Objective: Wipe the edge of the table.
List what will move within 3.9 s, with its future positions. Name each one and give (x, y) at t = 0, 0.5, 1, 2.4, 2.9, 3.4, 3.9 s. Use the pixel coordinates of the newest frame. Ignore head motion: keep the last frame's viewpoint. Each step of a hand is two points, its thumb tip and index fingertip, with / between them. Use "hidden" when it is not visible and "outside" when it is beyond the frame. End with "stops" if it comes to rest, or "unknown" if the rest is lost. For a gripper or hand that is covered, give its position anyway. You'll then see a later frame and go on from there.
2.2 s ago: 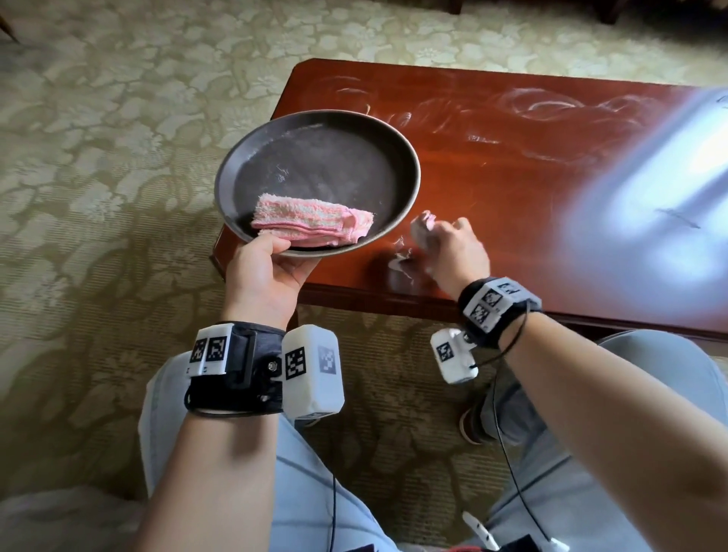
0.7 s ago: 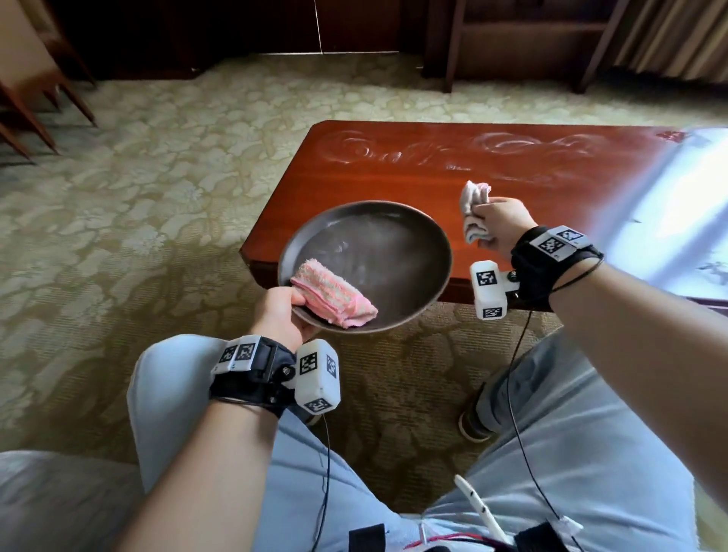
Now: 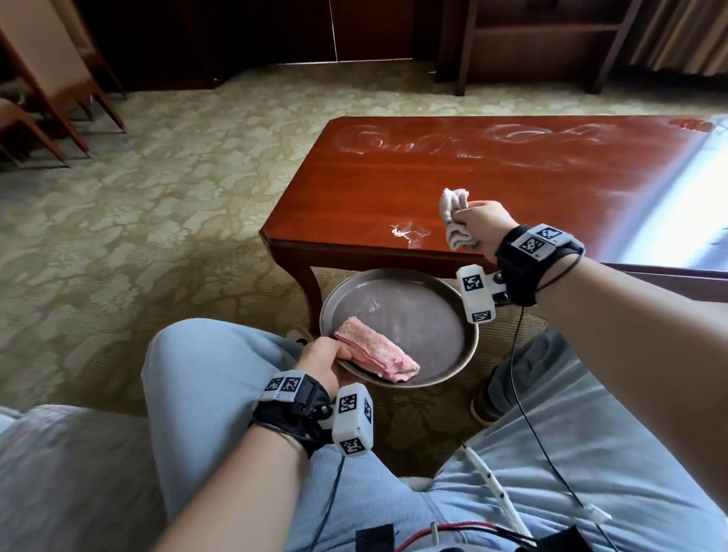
round dark gray tray: (399, 328) (405, 327) (396, 307) (390, 306) (393, 309) (393, 312) (392, 306)
folded pink striped towel: (377, 349) (387, 350) (385, 332) (381, 332) (380, 337) (380, 340) (379, 333)
pale gray rag with pink trim: (456, 219) (451, 229) (439, 216) (393, 247) (403, 210) (387, 220) (389, 255)
left hand: (341, 368)/(347, 348) (362, 365)/(366, 357) (364, 346)/(370, 341) (361, 350)/(369, 341) (357, 352)/(363, 345) (353, 356)/(361, 343) (355, 349)/(366, 342)
right hand: (455, 222)/(452, 215) (451, 227)/(451, 224) (435, 214)/(439, 222) (406, 241)/(393, 240) (422, 221)/(408, 217) (401, 220)/(389, 221) (402, 242)/(392, 248)

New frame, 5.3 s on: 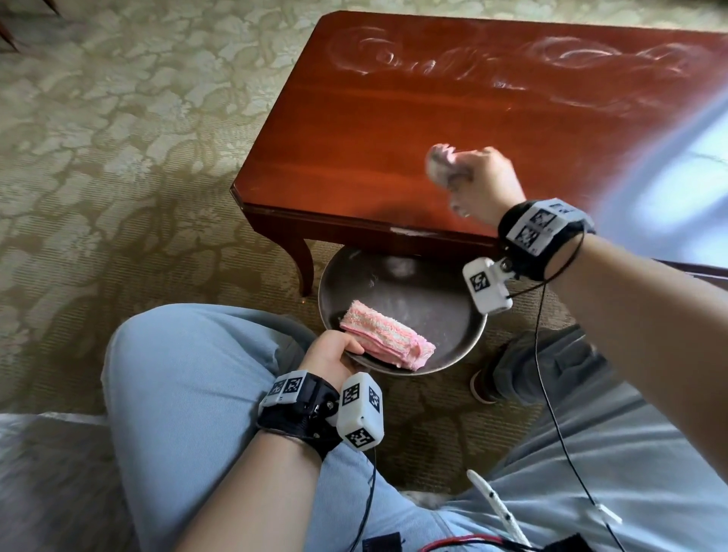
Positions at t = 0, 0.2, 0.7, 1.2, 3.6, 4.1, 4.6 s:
round dark gray tray: (402, 305) (403, 300) (402, 302) (397, 302) hidden hidden (388, 296)
pale gray rag with pink trim: (444, 166) (504, 160) (464, 179) (376, 243) (456, 242) (429, 242) (405, 239)
right hand: (456, 179)/(442, 179) (516, 182)/(510, 175) (480, 188)/(475, 192) (403, 246)/(388, 249) (466, 266)/(459, 243) (447, 270)/(435, 249) (410, 245)/(403, 243)

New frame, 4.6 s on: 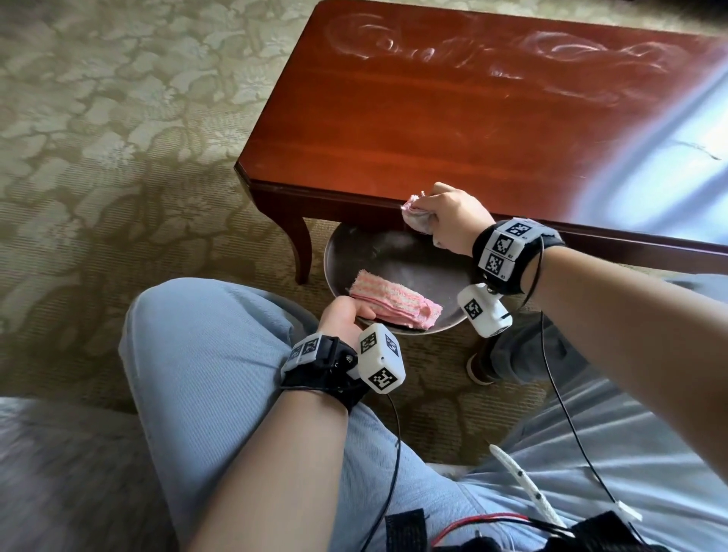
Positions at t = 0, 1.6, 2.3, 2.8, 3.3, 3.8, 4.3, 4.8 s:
pale gray rag with pink trim: (416, 214) (415, 215) (412, 233) (385, 210) (416, 215) (447, 215) (420, 214) (408, 241)
left hand: (376, 320)/(378, 323) (369, 314)/(369, 309) (372, 316)/(377, 318) (371, 314)/(371, 313) unknown
right hand: (421, 220)/(414, 218) (434, 218)/(424, 216) (430, 229)/(417, 237) (405, 213)/(388, 209) (432, 222)/(421, 227) (457, 213)/(451, 216) (433, 216)/(429, 218) (423, 240)/(416, 245)

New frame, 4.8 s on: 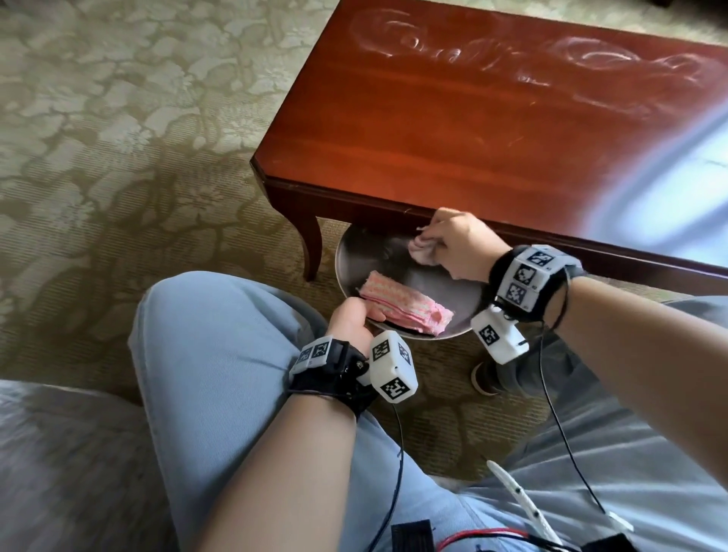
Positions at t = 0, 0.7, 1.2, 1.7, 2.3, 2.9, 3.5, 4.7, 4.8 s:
round dark gray tray: (415, 272) (414, 272) (418, 274) (416, 275) (416, 271) (416, 272) (419, 273) (420, 286) (419, 292)
folded pink striped towel: (406, 304) (405, 304) (404, 305) (406, 304) (404, 302) (405, 302) (406, 303) (406, 313) (404, 321)
pale gray rag with pink trim: (423, 249) (413, 219) (470, 218) (408, 221) (392, 194) (398, 207) (507, 228) (429, 194) (449, 184)
left hand: (385, 315)/(380, 316) (391, 322)/(386, 318) (381, 327)/(391, 320) (385, 320)/(393, 329) (380, 319)/(389, 317) (379, 322)/(395, 312) (390, 321)/(382, 314) (383, 329)/(382, 327) (374, 337)/(378, 334)
right hand: (439, 249)/(431, 254) (435, 221)/(419, 218) (488, 217)/(475, 219) (429, 231)/(414, 229) (401, 190)/(388, 199) (402, 199)/(403, 222) (520, 230)/(503, 236) (437, 200)/(437, 211) (454, 194)/(452, 203)

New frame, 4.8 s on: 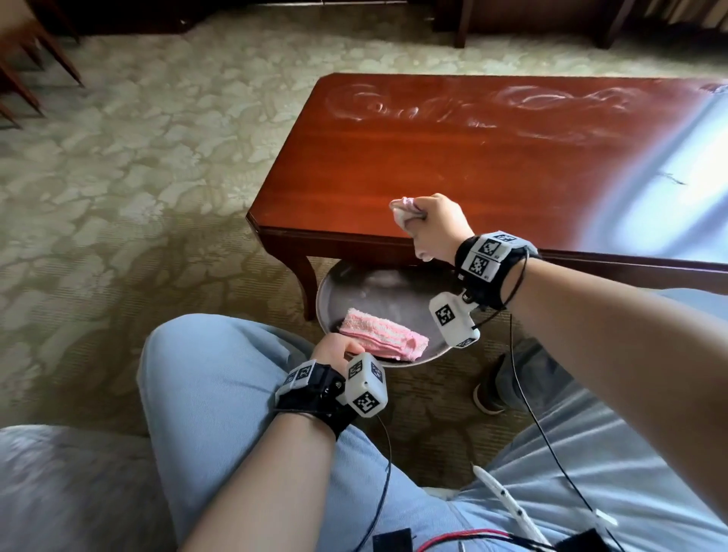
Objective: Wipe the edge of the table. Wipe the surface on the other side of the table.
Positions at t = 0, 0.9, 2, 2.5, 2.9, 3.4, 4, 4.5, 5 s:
round dark gray tray: (394, 308) (377, 317) (322, 116) outside outside outside outside outside outside
folded pink striped towel: (383, 336) (370, 351) (314, 151) outside outside outside outside outside outside
pale gray rag with pink trim: (406, 215) (439, 202) (426, 103) outside outside outside outside outside outside
left hand: (359, 353)/(360, 349) (337, 367)/(339, 364) (292, 169)/(301, 154) outside outside outside outside outside outside
right hand: (412, 222)/(411, 230) (441, 205)/(435, 205) (429, 91)/(415, 102) outside outside outside outside outside outside

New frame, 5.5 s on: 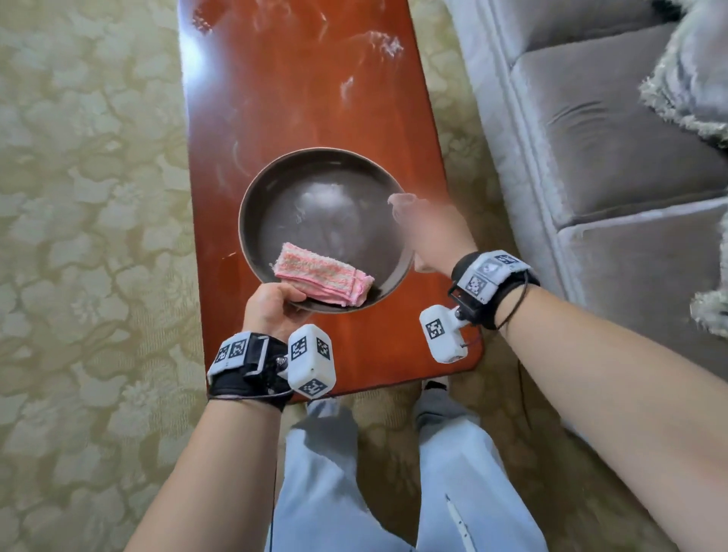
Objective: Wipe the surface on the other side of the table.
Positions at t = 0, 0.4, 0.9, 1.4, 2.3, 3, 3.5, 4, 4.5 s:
round dark gray tray: (326, 230) (349, 234) (399, 254) (402, 257) (335, 250) (325, 255) (289, 260) (248, 250) (329, 203)
folded pink striped towel: (323, 275) (335, 276) (381, 294) (384, 295) (322, 289) (316, 295) (283, 298) (246, 289) (326, 241)
pale gray rag with pink trim: (406, 216) (466, 280) (486, 340) (476, 336) (405, 322) (435, 316) (387, 325) (336, 309) (453, 272)
left hand: (301, 305)/(303, 285) (311, 297)/(316, 280) (372, 313)/(368, 286) (374, 314)/(370, 289) (307, 307)/(309, 286) (304, 316)/(303, 288) (269, 320)/(269, 302) (234, 312)/(235, 294) (319, 262)/(315, 242)
right hand: (418, 235)/(416, 231) (462, 281)/(463, 283) (484, 350)/(478, 358) (475, 352)/(474, 345) (405, 345)/(404, 332) (436, 332)/(441, 308) (382, 350)/(385, 333) (334, 329)/(337, 306) (452, 287)/(458, 264)

